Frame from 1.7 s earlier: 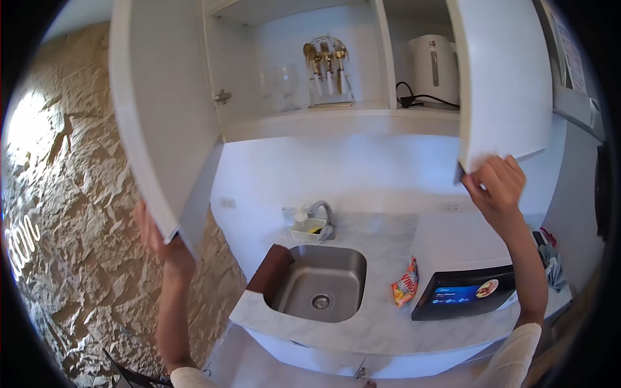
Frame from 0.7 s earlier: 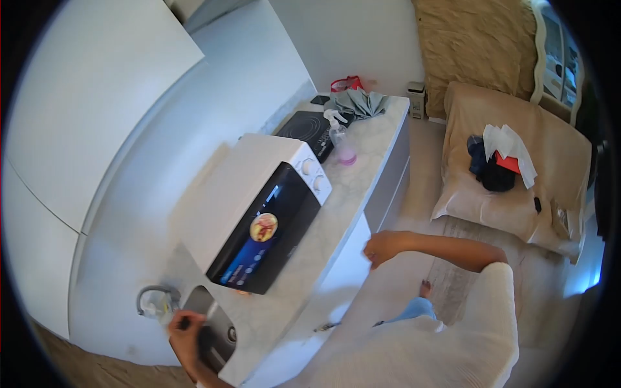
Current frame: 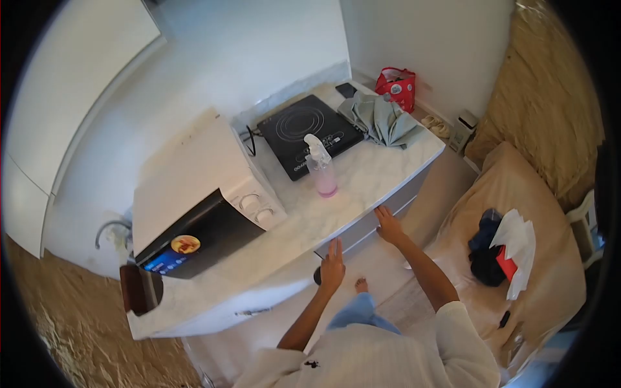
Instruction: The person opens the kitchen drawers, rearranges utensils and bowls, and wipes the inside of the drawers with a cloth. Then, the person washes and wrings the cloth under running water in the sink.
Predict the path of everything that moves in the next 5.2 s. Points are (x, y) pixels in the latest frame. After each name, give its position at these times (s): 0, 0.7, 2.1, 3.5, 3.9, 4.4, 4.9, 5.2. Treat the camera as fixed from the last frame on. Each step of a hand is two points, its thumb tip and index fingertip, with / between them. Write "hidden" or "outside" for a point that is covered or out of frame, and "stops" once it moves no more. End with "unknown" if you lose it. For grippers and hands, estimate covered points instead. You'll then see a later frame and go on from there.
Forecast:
deep drawer with grey front: (374, 218) (389, 203) (437, 278) stops
shallow cream inner drawer: hidden hidden hidden (387, 223) (395, 234) (394, 241) (401, 242) (401, 242)
black cloth: (318, 275) (354, 269) (378, 256) (387, 272) (397, 293) (407, 302) (392, 315) (400, 267)
large black-handled knife: hidden hidden (415, 228) (461, 199) (442, 208) (379, 249) (353, 262) (355, 262)
left hand: (340, 264)/(338, 241) (358, 251)/(348, 231) (364, 239)/(355, 236) (403, 243)/(395, 250) (419, 266)/(409, 272) (425, 283)/(421, 284) (387, 283)/(384, 288) (393, 267)/(386, 267)
right hand: (380, 228)/(378, 206) (409, 209)/(403, 191) (427, 212)/(425, 212) (494, 198)/(491, 197) (471, 211)/(470, 208) (409, 259)/(406, 251) (385, 276)/(384, 275) (406, 255)/(402, 255)

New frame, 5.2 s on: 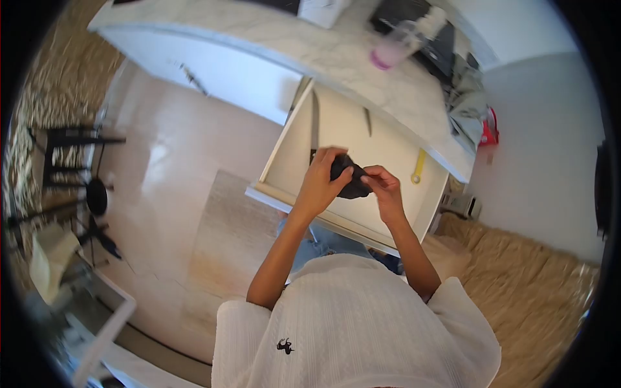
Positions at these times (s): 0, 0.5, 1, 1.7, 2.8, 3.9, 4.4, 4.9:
black cloth: (350, 178) (409, 215) (395, 208) (407, 174) (403, 170) (366, 206) (407, 261) (418, 264)
small black-handled knife: (368, 120) (368, 120) (368, 120) hidden (356, 130) (336, 145) (396, 204) (412, 220)
yellow and white peeler: (418, 165) (418, 165) hidden hidden (340, 136) (317, 160) (391, 184) (400, 213)
left hand: (349, 168)/(343, 158) (414, 224)/(414, 205) (433, 185)/(438, 174) (381, 121)/(379, 114) (357, 136)/(347, 136) (340, 160)/(330, 162) (394, 193)/(397, 191) (407, 219)/(406, 219)
right hand: (366, 178)/(363, 174) (412, 225)/(416, 217) (398, 201)/(399, 218) (414, 142)/(427, 139) (416, 139)/(425, 138) (349, 221)/(340, 210) (414, 270)/(404, 262) (421, 275)/(414, 262)

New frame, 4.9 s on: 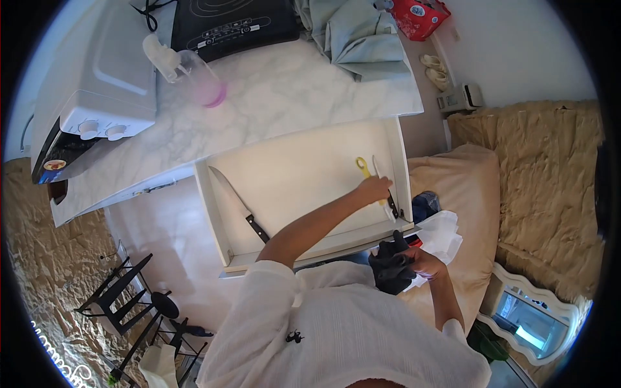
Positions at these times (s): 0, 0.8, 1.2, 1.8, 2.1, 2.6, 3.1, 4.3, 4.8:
black cloth: (392, 264) (387, 277) (394, 247) (318, 166) (273, 145) (231, 214) (280, 245) (384, 233) (313, 228)
large black-handled knife: (241, 204) (241, 204) (241, 204) (240, 207) (228, 217) (197, 262) (202, 271) (346, 174) (276, 185)
yellow and white peeler: (375, 186) (375, 188) (376, 179) (376, 179) (376, 179) (376, 179) (376, 179) (376, 187) (293, 191)
left hand: (379, 195)/(379, 195) (370, 198)/(376, 187) (322, 192)/(319, 192) (257, 224)/(249, 232) (244, 240)/(241, 248) (220, 274)/(223, 281) (228, 285)/(232, 294) (347, 199)/(340, 200) (283, 209)/(282, 210)
right hand: (401, 274)/(387, 263) (396, 286)/(385, 276) (420, 240)/(406, 230) (305, 171)/(320, 145) (262, 115)/(269, 100) (228, 229)/(220, 215) (290, 251)/(288, 243) (370, 204)/(381, 201) (290, 207)/(302, 209)

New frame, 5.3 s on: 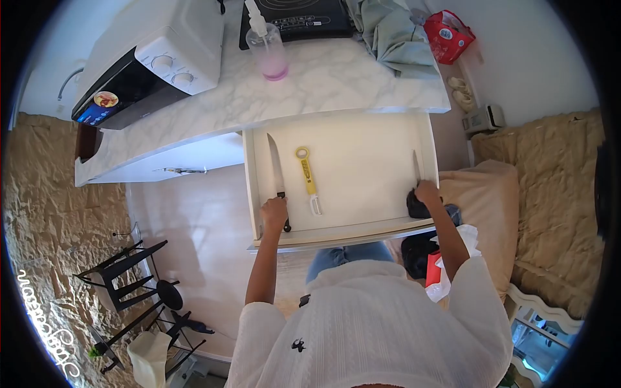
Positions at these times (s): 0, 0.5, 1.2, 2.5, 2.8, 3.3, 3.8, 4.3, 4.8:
shallow cream inner drawer: (342, 178) (342, 178) (343, 175) (333, 125) hidden hidden hidden hidden hidden
black cloth: (418, 204) (333, 210) (397, 229) (403, 206) (392, 182) (377, 187) (386, 191) (372, 177) (393, 168)
small black-handled knife: (417, 175) (332, 173) (351, 127) stops
large beige bowl: hidden hidden hidden (300, 167) (300, 170) (297, 174) (327, 169) (363, 167) (363, 167)
small beige bowl: hidden hidden hidden (350, 173) (350, 173) (350, 173) (373, 184) (355, 162) (321, 206)
left hand: (287, 198)/(280, 208) (316, 235)/(304, 226) (320, 237)/(323, 219) (306, 142)/(300, 131) (314, 180)/(308, 185) (298, 190)/(291, 197) (305, 181)/(304, 177) (326, 161)/(321, 157) (309, 136)/(307, 122)
right hand: (416, 187)/(422, 188) (336, 193)/(339, 192) (391, 225)/(394, 214) (395, 193)/(401, 194) (394, 182)/(400, 174) (380, 167)/(388, 171) (380, 179)/(378, 173) (369, 159)/(371, 156) (382, 157)/(379, 145)

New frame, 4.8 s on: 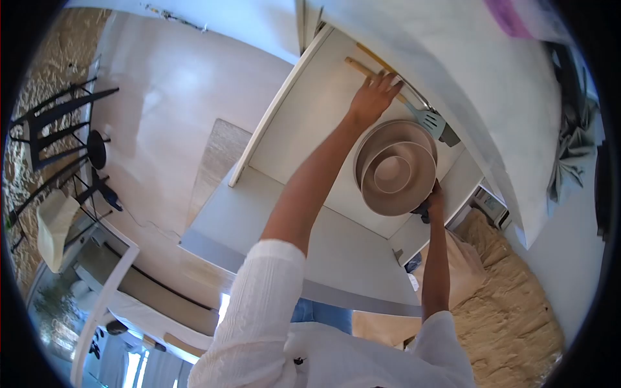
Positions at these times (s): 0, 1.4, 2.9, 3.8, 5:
shallow cream inner drawer: hidden hidden (424, 205) (403, 191) (420, 223)
black cloth: (423, 209) (447, 189) (411, 308) (441, 243) (401, 316)
bunch of spatulas and cooking utensils: (406, 97) (348, 137) (459, 205) (445, 213) (465, 243)
left hand: (385, 98)/(400, 82) (329, 121)/(331, 115) (436, 209)/(447, 188) (430, 208)/(428, 189) (370, 279)/(391, 274)
right hand: (424, 188)/(431, 172) (468, 176)/(459, 162) (429, 291)/(436, 284) (462, 222)/(462, 219) (409, 298)/(406, 296)

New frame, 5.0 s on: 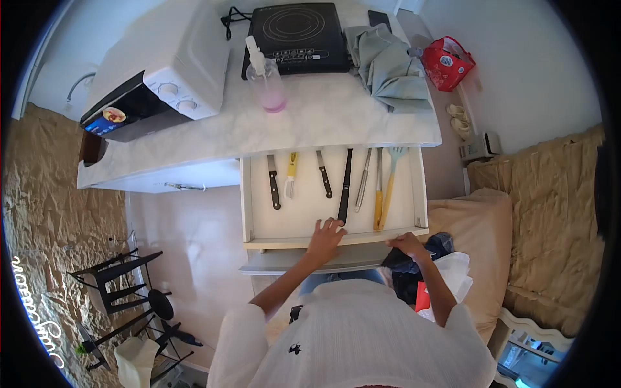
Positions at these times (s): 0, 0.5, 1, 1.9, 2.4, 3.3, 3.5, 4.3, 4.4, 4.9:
shallow cream inner drawer: (335, 197) (326, 168) hidden hidden hidden hidden hidden hidden hidden hidden
black cloth: (400, 260) (377, 228) (369, 211) (308, 158) (301, 174) (279, 160) (272, 176) (375, 180) (384, 173) (376, 232)
large beige bowl: (318, 227) (318, 227) (318, 224) (326, 228) (316, 236) (309, 216) (311, 211) (311, 207) stops
small beige bowl: (314, 231) (314, 231) (313, 229) (319, 234) (308, 238) (301, 226) (304, 222) (308, 215) stops
stack of beige plates: (314, 212) (314, 212) (316, 211) (318, 209) (312, 210) (297, 186) (298, 182) (306, 188) stops
left hand: (338, 242)/(342, 229) (323, 183)/(324, 178) (296, 203)/(284, 195) (296, 195)/(294, 193) (295, 192)/(295, 188) (271, 173)/(270, 174) (271, 173)/(270, 175) (277, 178)/(275, 179) (277, 180)/(275, 180) (273, 187)/(273, 186)
right hand: (388, 243)/(391, 245) (382, 207)/(381, 212) (376, 200)/(381, 188) (296, 156)/(306, 141) (305, 182)/(298, 178) (277, 164)/(275, 155) (279, 192)/(273, 184) (366, 172)/(366, 164) (374, 169)/(375, 161) (374, 237)/(377, 230)

